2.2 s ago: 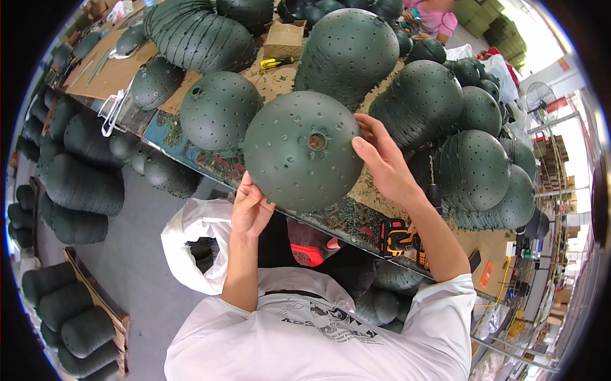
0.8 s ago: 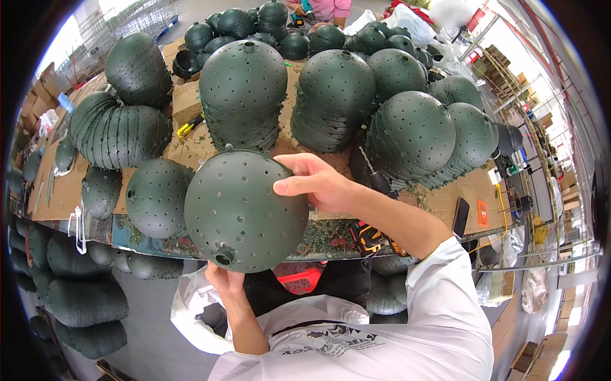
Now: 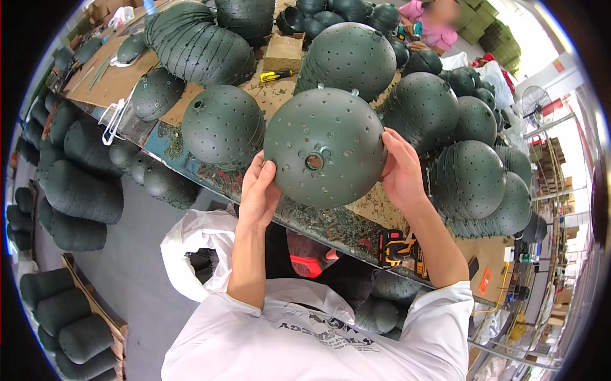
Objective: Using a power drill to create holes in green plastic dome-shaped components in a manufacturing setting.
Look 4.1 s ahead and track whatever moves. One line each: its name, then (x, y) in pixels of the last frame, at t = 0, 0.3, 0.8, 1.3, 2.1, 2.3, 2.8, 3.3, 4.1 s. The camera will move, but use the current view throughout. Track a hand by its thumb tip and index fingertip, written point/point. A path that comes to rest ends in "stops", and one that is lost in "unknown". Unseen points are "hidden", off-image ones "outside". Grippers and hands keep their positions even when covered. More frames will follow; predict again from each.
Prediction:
green perforated plastic dome: (325, 149) (326, 154) (330, 153) (332, 154) (339, 142) (343, 144) (339, 145) (336, 150) (329, 160)
left hand: (269, 162)/(279, 146) (275, 173)/(275, 152) (279, 175)/(278, 152) (281, 178)/(277, 152) (304, 178)/(281, 155) (304, 181)/(284, 155) (296, 180)/(275, 160) (271, 173)/(268, 160) (262, 184)/(280, 158)
right hand: (386, 135)/(371, 132) (380, 140)/(371, 138) (374, 146)/(369, 141) (368, 151)/(366, 146) (412, 136)/(392, 128) (414, 140)/(391, 131) (404, 136)/(385, 130) (400, 134)/(378, 139) (394, 132)/(377, 137)

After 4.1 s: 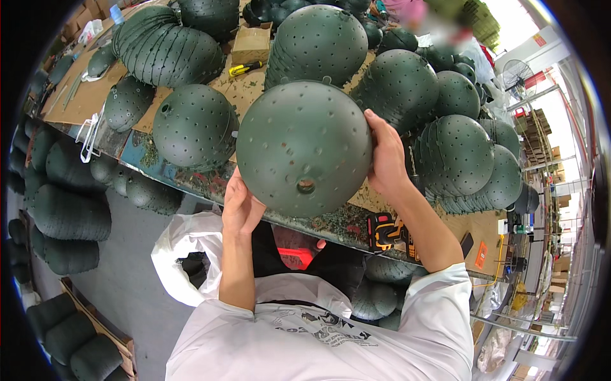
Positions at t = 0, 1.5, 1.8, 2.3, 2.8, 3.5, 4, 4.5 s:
green perforated plastic dome: (305, 149) (293, 154) (293, 151) (291, 165) (287, 166) stops
left hand: (238, 181)/(254, 151) (227, 180)/(244, 159) (224, 182)/(242, 159) (229, 214)/(250, 179) (222, 214)/(243, 179) (228, 218)/(250, 175) (232, 221)/(250, 176) (223, 208)/(241, 171)
right hand: (371, 112)/(354, 119) (354, 119)/(344, 123) (353, 117)/(343, 121) (348, 120)/(337, 125) (344, 123)/(334, 129) (346, 122)/(334, 130) (345, 123)/(334, 131) (343, 125)/(339, 128)

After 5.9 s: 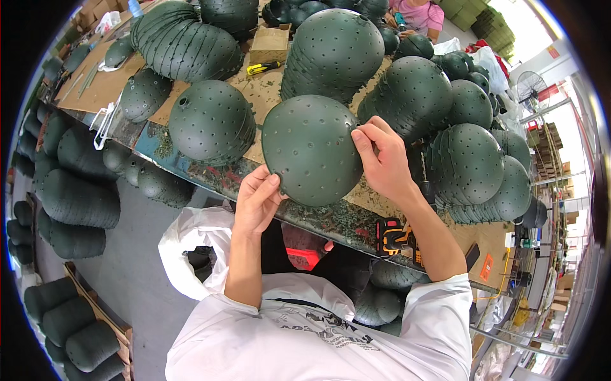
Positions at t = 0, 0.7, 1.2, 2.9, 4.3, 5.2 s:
green perforated plastic dome: (312, 150) (315, 151) (317, 154) (306, 167) (300, 139) (334, 156)
left hand: (271, 178)/(283, 160) (282, 182)/(288, 173) (289, 178)/(297, 159) (285, 199)/(292, 166) (234, 152)/(261, 134) (259, 153)/(293, 147)
right hand: (355, 133)/(356, 136) (354, 135)/(355, 137) (354, 130)/(354, 135) (341, 140)/(343, 143) (346, 137)/(351, 117) (393, 175)/(392, 154)

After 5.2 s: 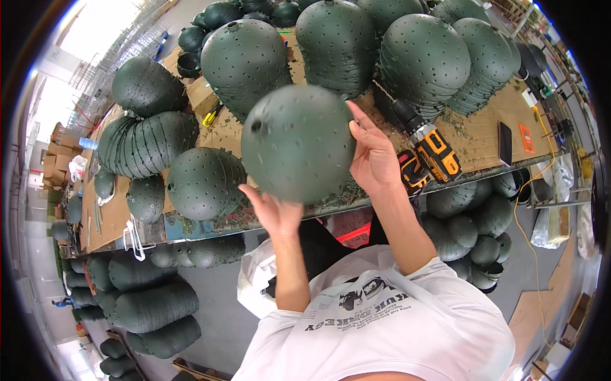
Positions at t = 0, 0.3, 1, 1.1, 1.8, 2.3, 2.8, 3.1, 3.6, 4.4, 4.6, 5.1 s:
green perforated plastic dome: (298, 144) (295, 137) (307, 132) (303, 132) (303, 141) (305, 148) (307, 155) (306, 159) (281, 179) (289, 193) (295, 187) (291, 190)
left hand: (245, 184)/(265, 160) (259, 186)/(265, 166) (271, 192)/(286, 164) (280, 194)/(293, 164) (267, 197)/(274, 173) (271, 194)/(277, 173) (261, 192)/(272, 175) (237, 209)/(248, 189) (222, 213)/(230, 185) (220, 217)/(232, 187) (223, 212)/(236, 182) (231, 207)/(244, 189)
right hand: (353, 122)/(345, 104) (347, 132)/(336, 114) (363, 131)/(342, 123) (359, 137)/(340, 127) (363, 122)/(328, 122) (360, 158)/(338, 152) (367, 187)/(347, 181) (380, 185)/(365, 175) (345, 184)/(319, 174) (347, 180)/(344, 192) (356, 180)/(337, 177) (344, 192)/(332, 187)

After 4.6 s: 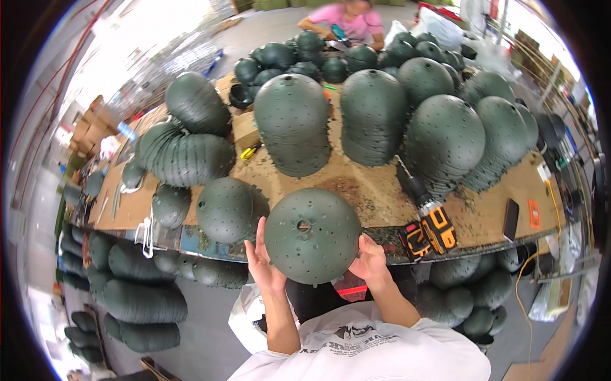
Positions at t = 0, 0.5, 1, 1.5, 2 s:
green perforated plastic dome: (312, 236) (308, 238) (305, 247) (302, 243) (340, 249)
left hand: (245, 241)/(262, 219) (252, 239)/(267, 226) (251, 249)/(261, 228) (256, 251)/(260, 228) (279, 259)/(288, 231)
right hand: (366, 241)/(350, 235) (353, 249)/(343, 243) (351, 261)/(347, 243) (327, 276)/(331, 246) (356, 286)/(367, 269)

